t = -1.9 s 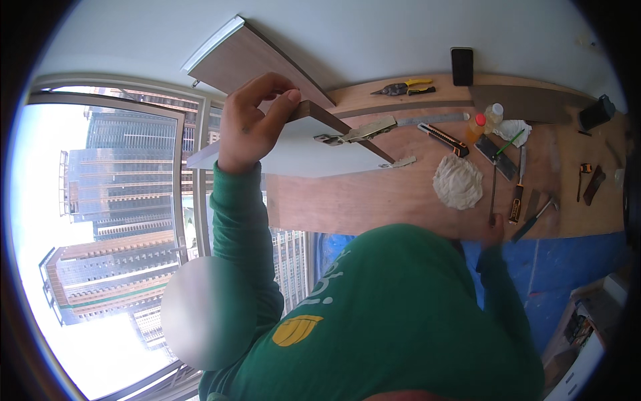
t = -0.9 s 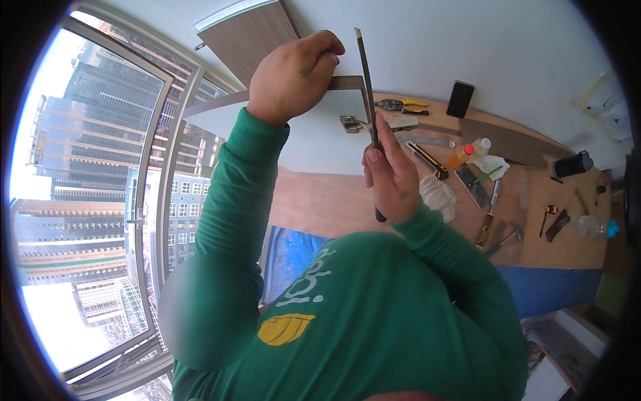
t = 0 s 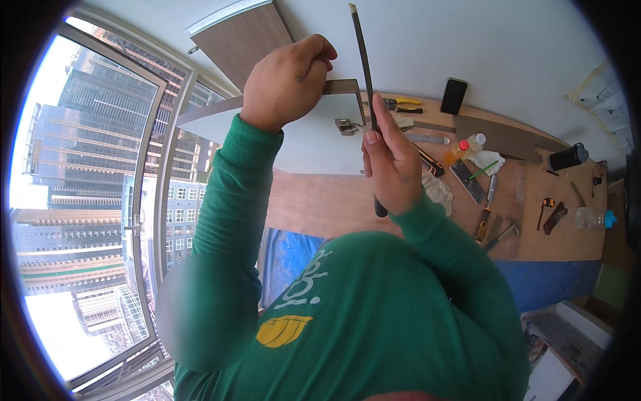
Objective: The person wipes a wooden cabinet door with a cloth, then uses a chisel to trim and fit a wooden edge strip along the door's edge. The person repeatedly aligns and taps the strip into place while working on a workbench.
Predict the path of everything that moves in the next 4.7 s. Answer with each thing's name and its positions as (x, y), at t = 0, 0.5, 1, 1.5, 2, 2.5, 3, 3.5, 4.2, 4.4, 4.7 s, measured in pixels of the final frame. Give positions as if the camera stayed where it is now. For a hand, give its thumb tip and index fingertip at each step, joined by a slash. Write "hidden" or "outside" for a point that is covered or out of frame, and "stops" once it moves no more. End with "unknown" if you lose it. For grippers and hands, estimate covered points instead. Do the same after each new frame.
metal file with black handle: (373, 110) (390, 110) (383, 122) (388, 114) (387, 101) (409, 95) (438, 93) (394, 100) (387, 100) (408, 108) (396, 91)
white cabinet door with wood edging and hinges: (295, 135) (297, 135) (291, 137) (293, 140) (291, 139) (292, 142) (295, 146) (288, 138) (281, 140) stops
left hand: (311, 61)/(325, 54) (308, 66)/(322, 59) (282, 52)/(288, 32) (281, 56)/(284, 25) (269, 54)/(264, 5) (308, 49)/(303, 32) (367, 118)/(327, 93) (259, 16)/(292, 24) (212, 33)/(264, 16) (211, 32)/(265, 16) (209, 37)/(265, 20)
right hand: (365, 138)/(371, 98) (385, 133)/(387, 90) (393, 153)/(381, 106) (405, 152)/(382, 101) (401, 133)/(375, 83) (417, 116)/(406, 72) (434, 105)/(432, 69) (395, 107)/(387, 82) (394, 109)/(395, 101) (412, 111)/(413, 107) (391, 85)/(396, 104)

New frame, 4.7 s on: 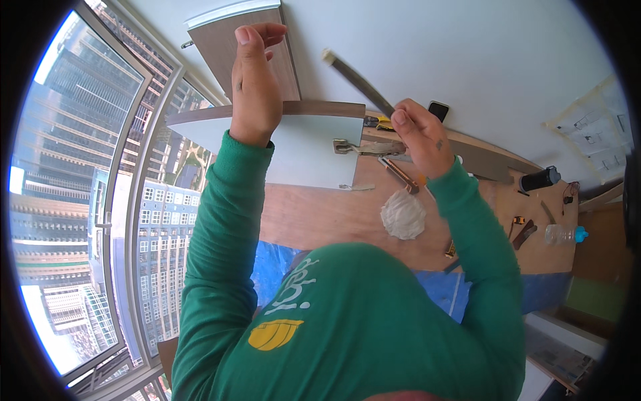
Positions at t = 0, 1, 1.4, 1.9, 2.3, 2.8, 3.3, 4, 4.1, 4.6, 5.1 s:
metal file with black handle: (394, 115) (383, 113) (377, 112) (379, 108) (367, 112) (424, 102) (440, 118) (369, 152) (367, 144) (364, 132) (363, 129)
white cabinet door with wood edging and hinges: (285, 148) (291, 139) (290, 138) (293, 135) (293, 135) (292, 135) (302, 135) (286, 139) (285, 139) (289, 137) (290, 134)
left hand: (234, 34)/(283, 28) (232, 31)/(281, 27) (232, 30)/(282, 28) (237, 30)/(280, 28) (224, 38)/(270, 26) (353, 110)/(353, 92) (348, 133)/(365, 124) (319, 72)/(341, 52) (319, 71)/(340, 54) (316, 74)/(334, 59) (311, 75)/(328, 57)
right hand: (391, 109)/(391, 126) (377, 105)/(383, 122) (372, 105)/(377, 121) (374, 100)/(383, 122) (370, 101)/(390, 131) (424, 84)/(418, 116) (448, 116)/(432, 141) (369, 164)/(367, 128) (364, 155)/(362, 120) (361, 142)/(360, 106) (360, 135)/(359, 97)

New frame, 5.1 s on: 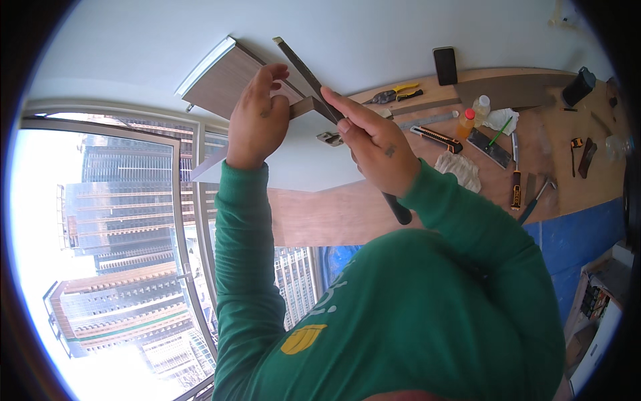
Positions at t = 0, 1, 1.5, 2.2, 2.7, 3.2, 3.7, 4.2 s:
metal file with black handle: (344, 122) (372, 121) (380, 129) (387, 117) (399, 118) (445, 146) (462, 155) (467, 153)
left hand: (275, 96)/(282, 71) (304, 97)/(312, 93) (306, 101)/(313, 100) (267, 103)/(256, 50) (322, 107)/(311, 100) (322, 82)/(312, 105) (329, 85)/(310, 97) (298, 76)/(306, 98)
right hand: (343, 129)/(325, 94) (371, 115)/(354, 85) (379, 127)/(361, 93) (378, 115)/(345, 94) (389, 114)/(364, 91) (443, 141)/(431, 111) (464, 156)/(458, 126) (465, 153)/(461, 126)

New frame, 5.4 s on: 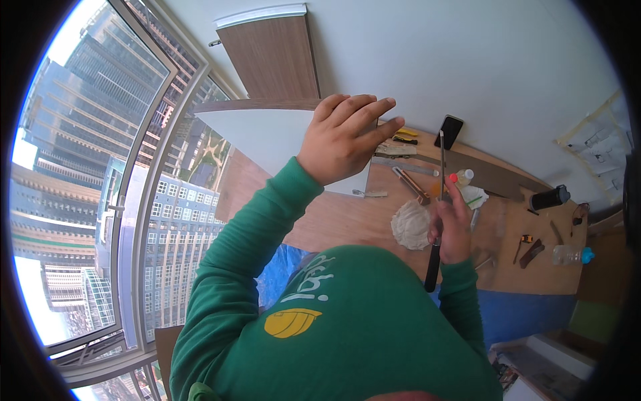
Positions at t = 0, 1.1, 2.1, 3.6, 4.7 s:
metal file with black handle: (443, 204) (430, 198) (395, 185) (434, 174) (432, 171)
white cabinet door with wood edging and hinges: (298, 148) (291, 170) (291, 179) (292, 163) (298, 145)
left hand: (380, 130)/(396, 114) (356, 183)/(332, 149) (352, 202)/(269, 128) (365, 174)/(382, 153) (376, 124)/(378, 118)
right hand: (442, 204)/(445, 181) (430, 222)/(430, 188) (428, 212)/(393, 178) (439, 184)/(428, 146) (434, 180)/(433, 145)

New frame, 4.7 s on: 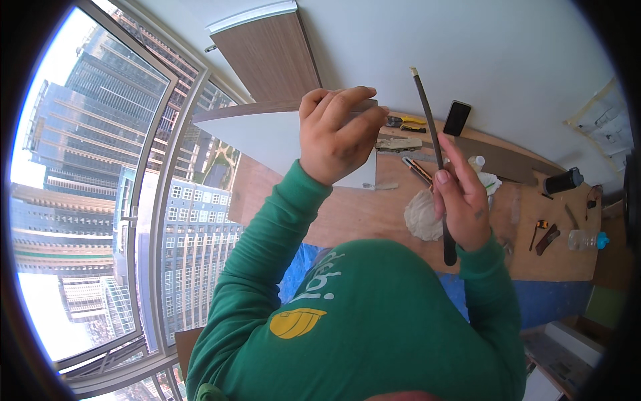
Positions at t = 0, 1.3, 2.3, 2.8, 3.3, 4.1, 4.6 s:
metal file with black handle: (440, 162) (397, 144) (394, 143) (394, 150) (392, 155) (436, 155) (463, 194)
white cabinet door with wood edging and hinges: (298, 146) (313, 135) (296, 134) (292, 139) (294, 136) (323, 141) (336, 148)
left hand: (378, 118)/(378, 112) (367, 83)/(355, 76) (373, 94)/(355, 91) (370, 104)/(358, 95) (373, 102)/(352, 101) (361, 114)/(348, 102) (368, 112)/(358, 114)
right hand: (441, 172)/(438, 136) (401, 134)/(395, 103) (393, 118)/(394, 88) (394, 128)/(394, 96) (392, 128)/(394, 96) (448, 131)/(443, 102) (475, 175)/(474, 152)

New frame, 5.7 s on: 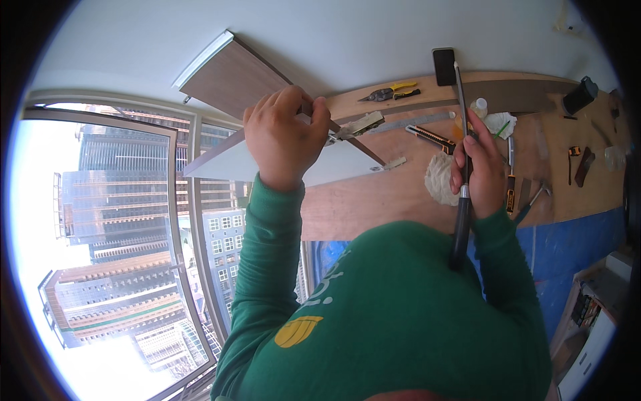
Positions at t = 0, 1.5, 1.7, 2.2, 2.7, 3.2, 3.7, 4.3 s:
metal file with black handle: (467, 160) (479, 165) (478, 161) (490, 160) (486, 154) (444, 191) (409, 210) (392, 214)
white cabinet door with wood edging and hinges: (290, 152) (268, 166) (266, 165) (285, 166) (294, 170) (256, 197) (274, 201) (305, 190)
left hand: (317, 99)/(306, 111) (320, 84)/(317, 74) (308, 90)/(297, 82) (236, 149)/(223, 144) (204, 180)/(195, 172) (210, 211)/(210, 194) (220, 227)/(211, 203) (282, 202)/(276, 182)
right hand: (471, 138)/(466, 113) (480, 147)/(477, 121) (478, 144)/(475, 118) (488, 140)/(479, 119) (479, 125)/(469, 135) (433, 164)/(435, 162) (388, 166)/(408, 136) (379, 168)/(390, 163)

